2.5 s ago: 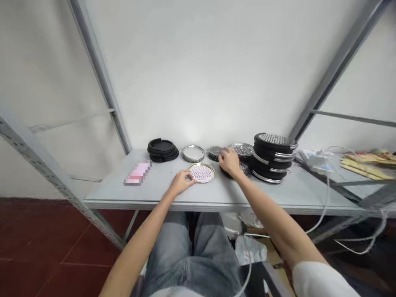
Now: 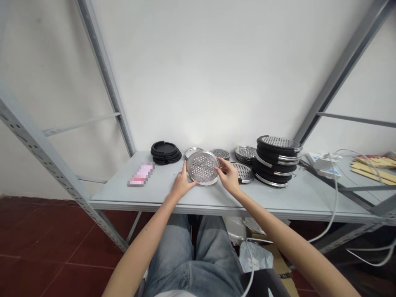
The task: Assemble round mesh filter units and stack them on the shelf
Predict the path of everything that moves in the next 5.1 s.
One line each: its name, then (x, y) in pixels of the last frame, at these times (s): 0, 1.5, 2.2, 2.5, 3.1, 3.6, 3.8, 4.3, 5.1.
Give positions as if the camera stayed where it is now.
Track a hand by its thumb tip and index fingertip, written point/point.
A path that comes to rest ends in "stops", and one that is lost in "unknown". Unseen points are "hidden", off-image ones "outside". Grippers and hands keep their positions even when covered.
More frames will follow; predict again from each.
perforated silver metal lid: (203, 167) (202, 175) stops
left hand: (198, 182)/(188, 162) (200, 186)/(195, 171) (200, 186)/(196, 171) (200, 186)/(195, 172) (200, 187)/(194, 174) (200, 183)/(195, 171) stops
right hand: (215, 166)/(216, 158) (214, 173)/(213, 168) (213, 173)/(213, 168) (213, 173)/(212, 173) (210, 175)/(209, 171) (210, 176)/(209, 171) (210, 176)/(209, 171) (212, 173)/(208, 171) (210, 177)/(208, 169)

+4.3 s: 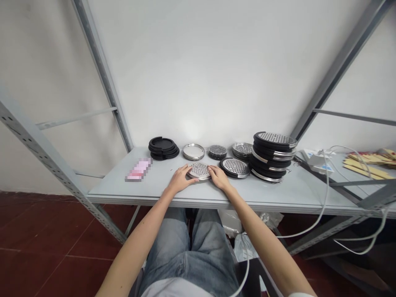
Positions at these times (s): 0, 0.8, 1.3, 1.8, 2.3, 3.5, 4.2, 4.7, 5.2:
left hand: (198, 181)/(193, 167) (193, 175)/(195, 167) (193, 176)/(198, 170) (190, 173)/(192, 163) (189, 174)/(194, 167) (192, 174)/(196, 168) (195, 177)/(194, 164) (191, 174)/(193, 166) (190, 174)/(195, 167)

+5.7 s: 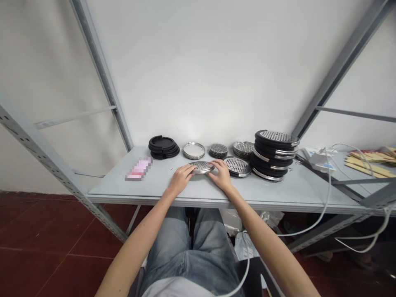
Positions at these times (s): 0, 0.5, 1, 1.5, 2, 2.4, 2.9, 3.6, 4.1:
left hand: (192, 173)/(197, 167) (194, 175)/(197, 166) (192, 174)/(198, 166) (191, 175)/(198, 169) (195, 175)/(197, 166) (195, 175)/(197, 167) (189, 169)/(191, 164) (156, 149)/(158, 145) (158, 147)/(161, 145)
right hand: (209, 171)/(208, 163) (207, 173)/(204, 169) (209, 171)/(205, 167) (208, 172)/(204, 168) (214, 170)/(209, 164) (201, 177)/(201, 169) (202, 176)/(203, 173) stops

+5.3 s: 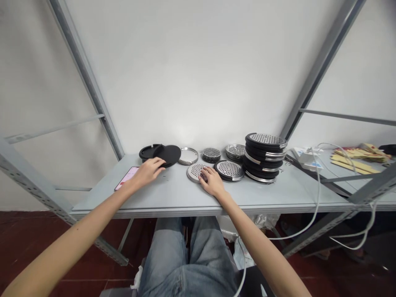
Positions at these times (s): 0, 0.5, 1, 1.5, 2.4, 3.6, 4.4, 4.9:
perforated silver metal lid: (198, 172) (199, 172) (198, 170) (197, 172) (194, 176) (191, 176) stops
round black plastic holder: (167, 156) (170, 177) (175, 180) (186, 178) (183, 181) (187, 179) stops
left hand: (164, 168)/(167, 164) (165, 187)/(170, 184) (166, 191)/(173, 188) (184, 178)/(189, 170) (188, 191)/(187, 177) (187, 190)/(186, 175) (188, 186)/(182, 169) (186, 189)/(182, 170)
right hand: (199, 177)/(199, 173) (195, 183)/(198, 175) (200, 175)/(198, 169) (195, 183)/(193, 180) (203, 175)/(203, 168) (200, 181)/(198, 173) (197, 180)/(201, 170) (198, 185)/(199, 171)

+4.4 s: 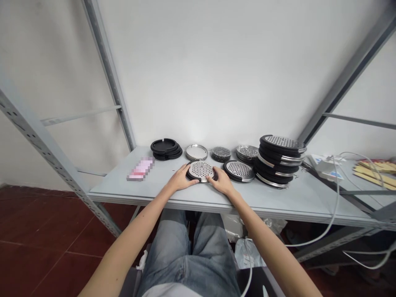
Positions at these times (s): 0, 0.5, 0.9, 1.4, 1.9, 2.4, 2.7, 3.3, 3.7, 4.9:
left hand: (198, 181)/(192, 164) (195, 183)/(192, 165) (196, 183)/(193, 166) (196, 183)/(191, 167) (196, 184)/(192, 165) (196, 185)/(192, 167) (197, 186)/(194, 168) (194, 175)/(192, 167) (193, 173)/(192, 167) (196, 185)/(191, 163)
right hand: (207, 176)/(211, 167) (207, 181)/(209, 168) (206, 182)/(208, 169) (204, 182)/(208, 169) (205, 181)/(209, 165) (204, 182)/(207, 168) (204, 181)/(208, 168) (214, 172)/(213, 165) stops

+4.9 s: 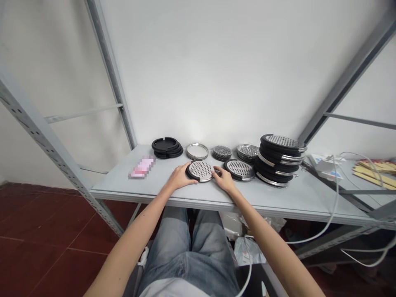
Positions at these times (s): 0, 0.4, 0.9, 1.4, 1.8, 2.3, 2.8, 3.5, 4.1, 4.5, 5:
left hand: (197, 183)/(192, 162) (197, 181)/(193, 164) (197, 182)/(193, 164) (197, 182)/(193, 164) (197, 182)/(193, 166) (197, 182)/(194, 165) (196, 176)/(193, 164) (197, 178)/(194, 168) (197, 180)/(197, 169) (197, 179)/(194, 170) (197, 181)/(198, 170)
right hand: (212, 171)/(212, 167) (216, 171)/(213, 166) (214, 171)/(211, 164) (216, 171)/(213, 165) (224, 172)/(217, 167) (210, 172)/(212, 164) (209, 175)/(209, 166) (202, 187)/(204, 170) (203, 182)/(202, 172) (199, 179)/(195, 174) (217, 179)/(209, 173)

